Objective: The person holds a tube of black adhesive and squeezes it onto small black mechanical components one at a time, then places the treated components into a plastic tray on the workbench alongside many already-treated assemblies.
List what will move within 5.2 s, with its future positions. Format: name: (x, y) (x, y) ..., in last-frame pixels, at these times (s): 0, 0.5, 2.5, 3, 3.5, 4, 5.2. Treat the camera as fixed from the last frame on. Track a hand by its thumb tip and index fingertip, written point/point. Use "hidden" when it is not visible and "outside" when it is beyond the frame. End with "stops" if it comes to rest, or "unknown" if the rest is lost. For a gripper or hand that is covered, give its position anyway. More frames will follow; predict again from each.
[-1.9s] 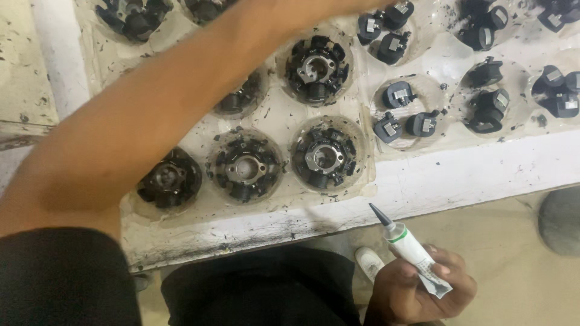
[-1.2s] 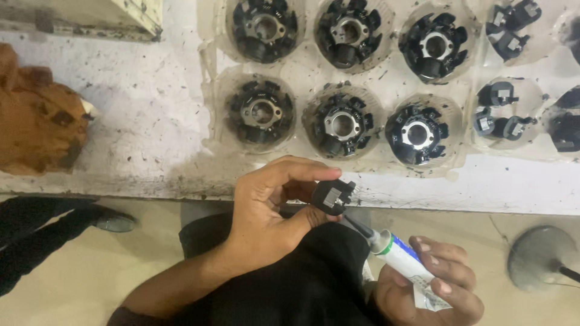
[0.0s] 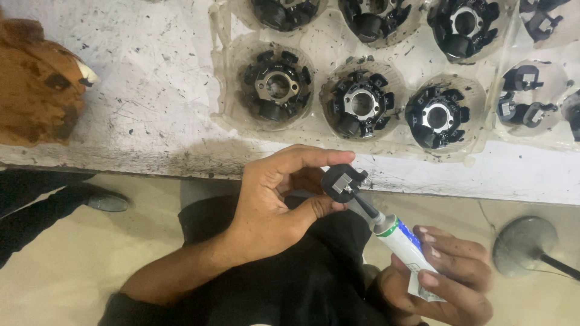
white adhesive tube: (403, 246) (435, 257) (434, 233) (430, 231) (431, 237) (438, 245) (422, 257)
small black coil component: (343, 183) (359, 198) hidden hidden hidden hidden hidden
left hand: (341, 203)/(349, 158) (353, 221)/(364, 178) unknown
right hand: (384, 252)/(431, 267) (438, 256)/(469, 278) (435, 236)/(455, 250) (430, 234)/(448, 248) (432, 246)/(455, 257) (440, 253)/(462, 266) (422, 268)/(454, 284)

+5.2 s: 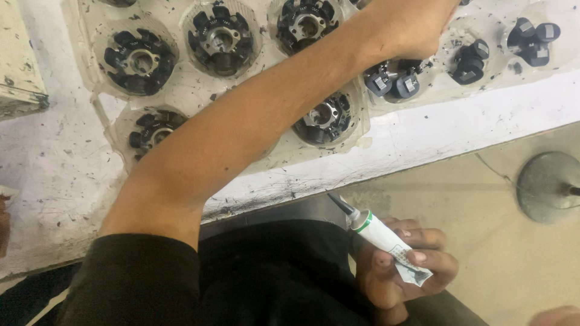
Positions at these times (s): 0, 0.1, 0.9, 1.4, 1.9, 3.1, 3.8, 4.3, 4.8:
white adhesive tube: (382, 239) (385, 239) (372, 238) (338, 189) (333, 176) (336, 185) (348, 190) stops
left hand: (427, 24)/(440, 20) (403, 36)/(418, 28) (365, 35)/(372, 28) (244, 135)/(246, 122) (146, 179)/(136, 171) (153, 178)/(143, 172) (232, 129)/(232, 121) (360, 47)/(378, 39) (356, 56)/(364, 36)
right hand: (386, 250)/(420, 256) (387, 246)/(420, 251) (375, 247)/(408, 250) (341, 200)/(365, 195) (339, 187)/(356, 177) (344, 194)/(362, 185) (353, 201)/(374, 193) stops

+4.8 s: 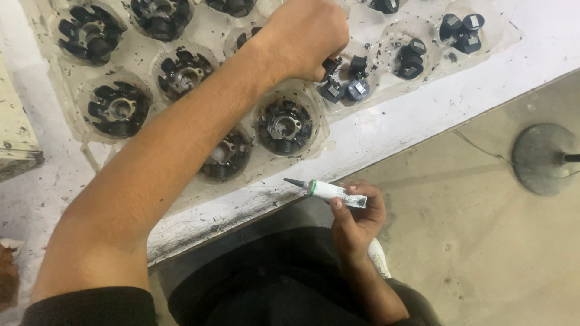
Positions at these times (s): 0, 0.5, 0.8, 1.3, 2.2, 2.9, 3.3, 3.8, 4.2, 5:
white adhesive tube: (331, 192) (340, 188) (342, 189) (347, 192) (350, 232) (339, 236) (340, 241) (344, 235) (345, 234) (421, 226)
small black coil component: (412, 49) (412, 49) (394, 35) (364, 12) (265, 207) (259, 209) (262, 209) (276, 219) (271, 218) (377, 51)
left hand: (315, 71)/(317, 52) (362, 38)/(379, 26) (403, 47)/(409, 50) (361, 33)/(360, 6) (275, 218)/(262, 189) (270, 223)/(259, 190) (279, 225)/(268, 191) (276, 237)/(286, 201) (269, 234)/(281, 202) (371, 70)/(374, 37)
right hand: (337, 202)/(352, 192) (344, 198)/(362, 190) (348, 200)/(364, 192) (353, 202)/(369, 194) (352, 240)/(387, 238) (336, 247)/(364, 247) (345, 249)/(369, 252) (348, 231)/(375, 240) (346, 234)/(371, 242) (424, 237)/(452, 238)

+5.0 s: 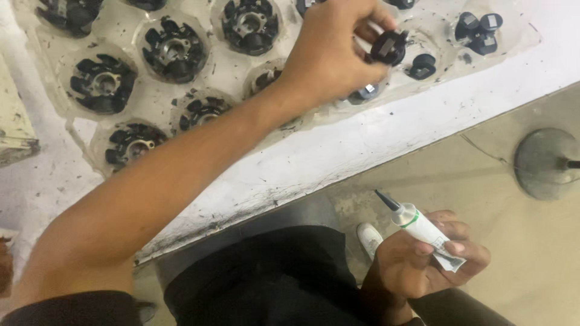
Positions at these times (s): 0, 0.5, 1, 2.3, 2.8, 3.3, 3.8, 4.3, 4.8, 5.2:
white adhesive tube: (424, 232) (423, 227) (382, 191) (161, 238) (165, 248) (163, 261) (166, 276) (171, 261) (166, 247) (120, 210)
small black coil component: (388, 48) (412, 35) (416, 4) (416, 4) (416, 4) (416, 4) (416, 4) hidden hidden hidden
clear plastic tray of small components: (426, 32) (426, 32) (426, 32) outside outside outside outside outside outside outside
left hand: (380, 68)/(386, 33) (410, 35)/(412, 17) (309, 136)/(318, 82) (166, 231)/(153, 223) (175, 244)/(161, 232) (175, 255)/(161, 250) (179, 268)/(167, 262) (184, 251)/(167, 242) (178, 237)/(162, 230) (150, 191)/(139, 210)
right hand: (426, 243)/(455, 245) (427, 237)/(448, 239) (387, 208)/(401, 197) outside unknown

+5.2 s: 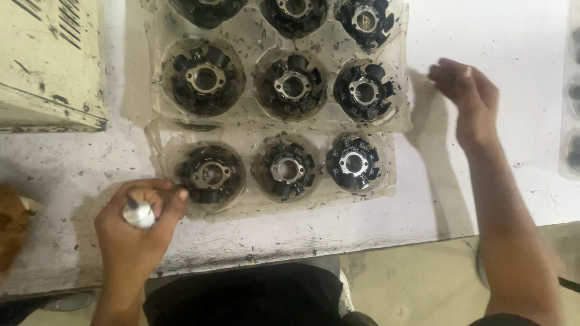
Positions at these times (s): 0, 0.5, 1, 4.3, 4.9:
white adhesive tube: (140, 212) (141, 204) (138, 208) (358, 228) (331, 254)
clear plastic tray of round stators: (283, 45) (289, 35) (398, 59) (463, 74) (463, 74)
round black stator assembly: hidden hidden hidden outside (197, 205)
left hand: (176, 200)/(159, 216) (175, 184)/(156, 195) (166, 191)/(155, 203) outside (152, 227)/(189, 159)
right hand: (466, 69)/(445, 67) (406, 20)/(395, 47) (501, 59)/(483, 74) (358, 238)/(378, 234) (329, 265)/(354, 263)

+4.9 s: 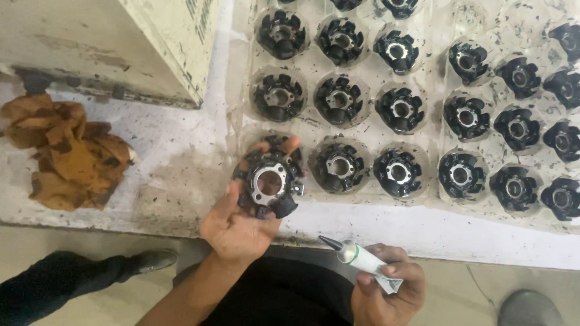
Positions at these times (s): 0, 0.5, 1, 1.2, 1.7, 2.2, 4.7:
white adhesive tube: (364, 261) (360, 285) (348, 290) (348, 291) (348, 293) (351, 288) (309, 276)
round black stator assembly: (269, 183) (302, 218) (311, 223) (312, 223) (310, 220) (297, 218) (266, 4)
left hand: (236, 191)/(266, 147) (259, 248)/(294, 216) (264, 249)/(301, 216) (270, 244)/(305, 217) (266, 237)/(300, 213) (240, 214)/(276, 184) unknown
right hand: (361, 271)/(387, 273) (357, 285)/(393, 300) (347, 295)/(368, 309) (346, 299)/(364, 310) (348, 301)/(367, 315) (347, 291)/(376, 306) (313, 289)/(328, 286)

